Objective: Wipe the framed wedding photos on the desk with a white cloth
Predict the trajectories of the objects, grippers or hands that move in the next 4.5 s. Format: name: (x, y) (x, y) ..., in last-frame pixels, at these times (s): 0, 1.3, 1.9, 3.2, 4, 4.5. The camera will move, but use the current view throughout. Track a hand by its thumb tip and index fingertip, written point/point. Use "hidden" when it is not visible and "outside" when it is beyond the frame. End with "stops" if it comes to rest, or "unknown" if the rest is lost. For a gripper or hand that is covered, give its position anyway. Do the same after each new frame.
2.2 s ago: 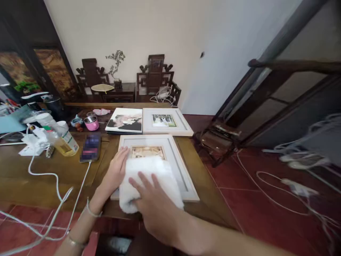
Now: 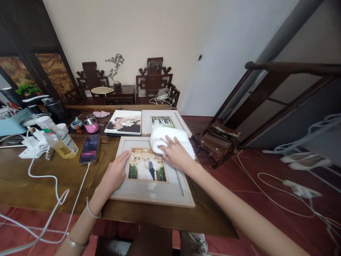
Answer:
white cloth: (172, 143) (172, 176) (172, 170) (163, 147) (164, 156) (168, 179)
right hand: (166, 155)/(157, 148) (195, 192)/(169, 188) (178, 192)/(158, 187) (163, 161)/(149, 153) (164, 171)/(148, 164) (166, 203)/(147, 194)

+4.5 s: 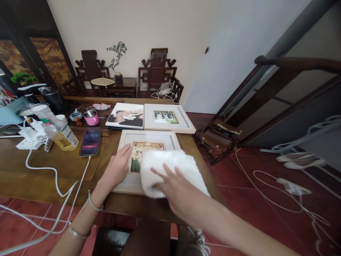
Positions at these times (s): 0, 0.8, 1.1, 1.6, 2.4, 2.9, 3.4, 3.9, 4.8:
white cloth: (173, 174) (159, 159) (160, 165) (151, 174) (150, 133) (171, 135) (195, 187) (178, 141) (178, 153)
left hand: (126, 158)/(133, 147) (125, 159)/(132, 147) (128, 156)/(133, 145) (125, 151)/(128, 141) (128, 160)/(135, 150) stops
right hand: (171, 198)/(150, 189) (161, 180)/(145, 172) (165, 184)/(143, 176) (149, 203)/(132, 192) (150, 146)/(138, 141) (172, 143)/(159, 144) (207, 213)/(178, 207) (175, 154)/(163, 148) (180, 171)/(165, 165)

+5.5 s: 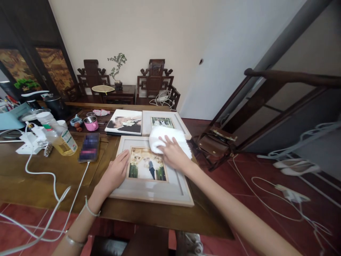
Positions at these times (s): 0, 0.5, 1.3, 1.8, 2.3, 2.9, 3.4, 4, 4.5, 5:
white cloth: (169, 142) (170, 186) (174, 145) (181, 203) (165, 143) (159, 185) (145, 140) (179, 167) (174, 159) (155, 187)
right hand: (166, 153)/(157, 145) (168, 212)/(150, 201) (175, 158)/(163, 152) (183, 238)/(161, 227) (161, 156)/(152, 148) (150, 211)/(139, 200) (144, 153)/(135, 151) (195, 178)/(174, 175) (175, 174)/(161, 170) (147, 212)/(139, 210)

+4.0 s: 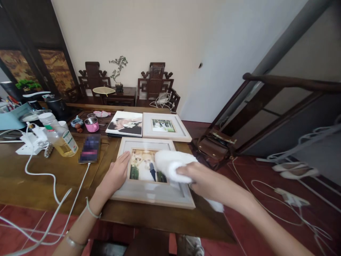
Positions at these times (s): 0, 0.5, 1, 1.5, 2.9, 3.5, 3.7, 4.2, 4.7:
white cloth: (181, 169) (176, 161) (156, 190) (183, 197) (140, 143) (187, 196) (175, 169) (184, 192) (169, 150)
right hand: (197, 180)/(176, 178) (176, 176)/(163, 172) (149, 215)/(141, 212) (171, 218)/(165, 216) (142, 156)/(132, 155) (191, 222)/(167, 216) (179, 186)/(163, 178) (185, 219)/(163, 209) (171, 163)/(160, 159)

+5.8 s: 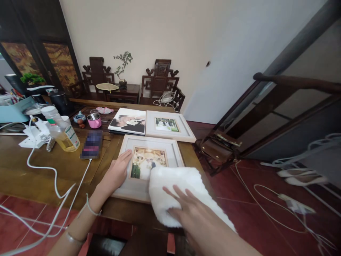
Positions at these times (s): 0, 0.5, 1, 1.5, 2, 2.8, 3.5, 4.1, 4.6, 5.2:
white cloth: (183, 198) (177, 152) (173, 158) (178, 186) (167, 141) (165, 145) (161, 166) (165, 190) (171, 165) (175, 142)
left hand: (123, 166)/(134, 154) (123, 165)/(134, 154) (122, 167)/(134, 154) (122, 167)/(134, 153) (122, 167)/(134, 154) (122, 167)/(134, 154) (128, 161)/(134, 149) (130, 159)/(131, 149) (123, 164)/(134, 152) (122, 164)/(133, 152)
right hand: (189, 226)/(163, 214) (177, 161)/(164, 156) (176, 174)/(158, 165) (176, 213)/(156, 200) (162, 154)/(152, 146) (162, 159)/(150, 153) (161, 184)/(143, 176) (164, 223)/(146, 211) unknown

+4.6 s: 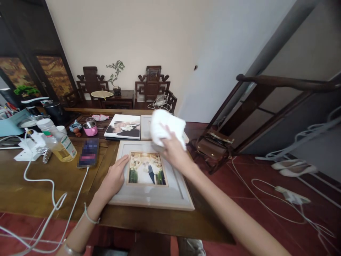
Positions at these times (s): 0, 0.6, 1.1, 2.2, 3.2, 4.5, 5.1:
white cloth: (166, 167) (169, 145) (180, 185) (172, 142) (169, 159) (159, 168) (163, 206)

